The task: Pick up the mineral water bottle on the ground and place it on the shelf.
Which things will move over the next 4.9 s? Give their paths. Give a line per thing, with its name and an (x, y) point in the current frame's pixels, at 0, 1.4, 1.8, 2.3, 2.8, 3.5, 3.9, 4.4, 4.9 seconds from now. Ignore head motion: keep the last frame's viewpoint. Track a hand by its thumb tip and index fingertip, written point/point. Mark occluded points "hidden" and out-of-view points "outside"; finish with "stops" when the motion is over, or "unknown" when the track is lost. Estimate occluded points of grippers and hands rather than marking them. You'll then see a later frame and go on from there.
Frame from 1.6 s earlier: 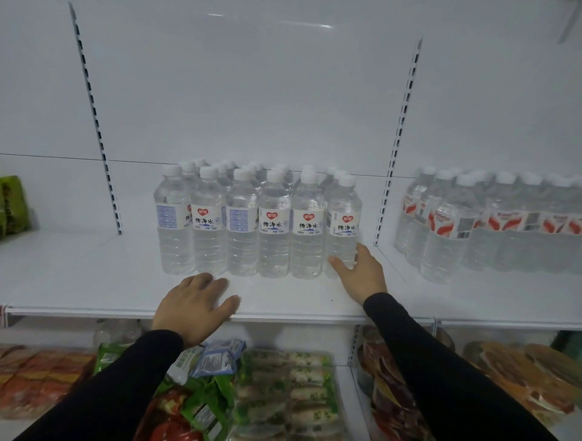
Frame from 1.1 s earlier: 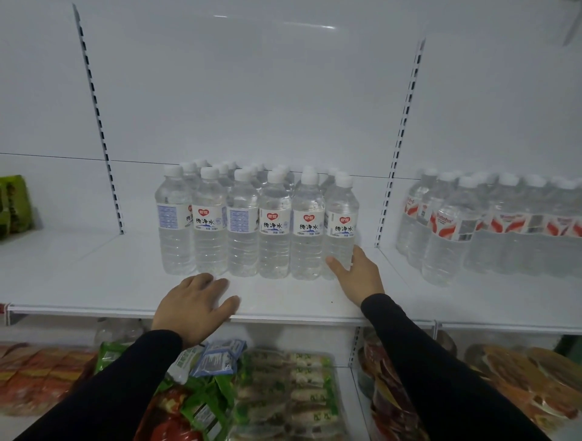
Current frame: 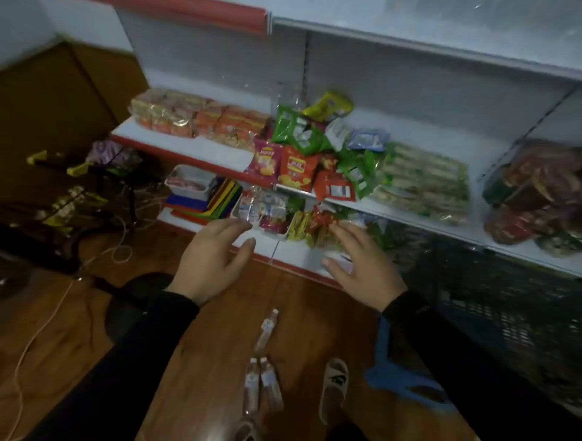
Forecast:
water bottle with heart logo label: (266, 331) (270, 326) (264, 272) (358, 115) outside outside outside outside outside
left hand: (253, 240)/(250, 227) (269, 345)/(263, 329) (258, 296)/(255, 271) (284, 121)/(281, 91) (463, 17)/outside (545, 3)/outside outside outside outside
right hand: (323, 257)/(330, 222) (274, 325)/(275, 327) (263, 273)/(270, 262) (351, 116)/(369, 108) outside outside outside (495, 39)/(503, 39) (494, 40)/(504, 37)

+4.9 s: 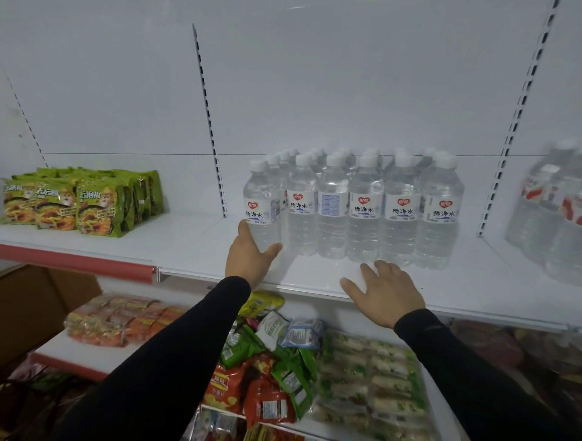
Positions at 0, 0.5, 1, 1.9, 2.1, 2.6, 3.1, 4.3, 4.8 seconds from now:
water bottle with heart logo label: outside outside outside outside outside outside outside outside (275, 351)
left hand: (280, 243)/(254, 222) (280, 247)/(243, 219) outside/(124, 434) outside outside outside outside outside (211, 350)/(209, 318)
right hand: (345, 280)/(363, 267) (346, 278)/(364, 267) outside/(254, 439) outside outside outside outside outside (267, 339)/(281, 314)

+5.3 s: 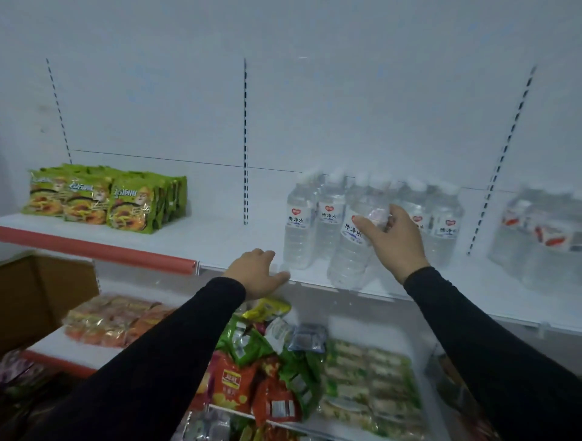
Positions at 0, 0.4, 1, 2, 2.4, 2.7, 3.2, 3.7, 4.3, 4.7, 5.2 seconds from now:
water bottle with heart logo label: (361, 236) (337, 230) (334, 229) (328, 225) stops
water bottle with heart logo label: outside outside outside outside outside outside outside outside outside (262, 373) (373, 246)
left hand: (288, 272)/(272, 254) (288, 269)/(269, 265) (285, 268)/(274, 252) (287, 271)/(272, 256) (257, 333)/(247, 317) outside outside outside outside (244, 341)/(252, 308) (277, 271)/(265, 255)
right hand: (355, 216)/(369, 207) (331, 217)/(342, 205) (322, 256)/(337, 238) (330, 266)/(342, 249) (311, 370)/(319, 343) outside outside outside outside (264, 401)/(285, 368) (358, 261)/(391, 239)

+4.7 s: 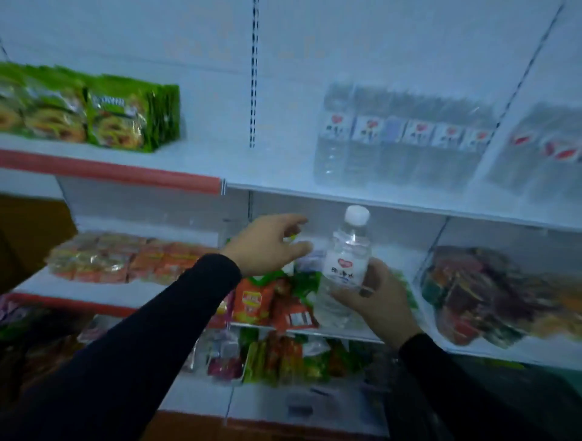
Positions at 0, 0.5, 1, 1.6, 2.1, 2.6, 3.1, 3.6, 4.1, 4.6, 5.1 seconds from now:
water bottle with heart logo label: (344, 267) (446, 144) (410, 142) (400, 138) stops
left hand: (312, 244)/(308, 216) (323, 182)/(302, 168) (319, 185)/(296, 175) (325, 177)/(296, 167) (327, 176)/(296, 167) (328, 177)/(298, 186) (393, 175)/(384, 166) outside outside outside outside
right hand: (333, 296)/(346, 268) (428, 160)/(454, 139) (398, 155)/(408, 140) (396, 151)/(401, 134) (392, 154)/(402, 139) (409, 163)/(415, 155) (477, 204)/(499, 174) outside unknown

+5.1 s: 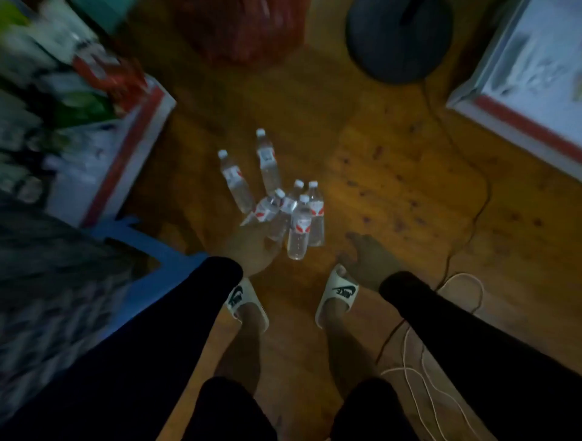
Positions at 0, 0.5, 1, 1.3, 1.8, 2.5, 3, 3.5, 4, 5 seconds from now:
water bottle with red and white label: (299, 228) (300, 226) (300, 211) (263, 100) hidden hidden hidden hidden hidden hidden
left hand: (281, 233)/(274, 225) (287, 233)/(287, 225) (302, 229)/(296, 207) (277, 157)/(255, 95) unknown
right hand: (339, 253)/(349, 234) (287, 222)/(305, 214) (295, 215)/(301, 197) (247, 107)/(253, 58) unknown

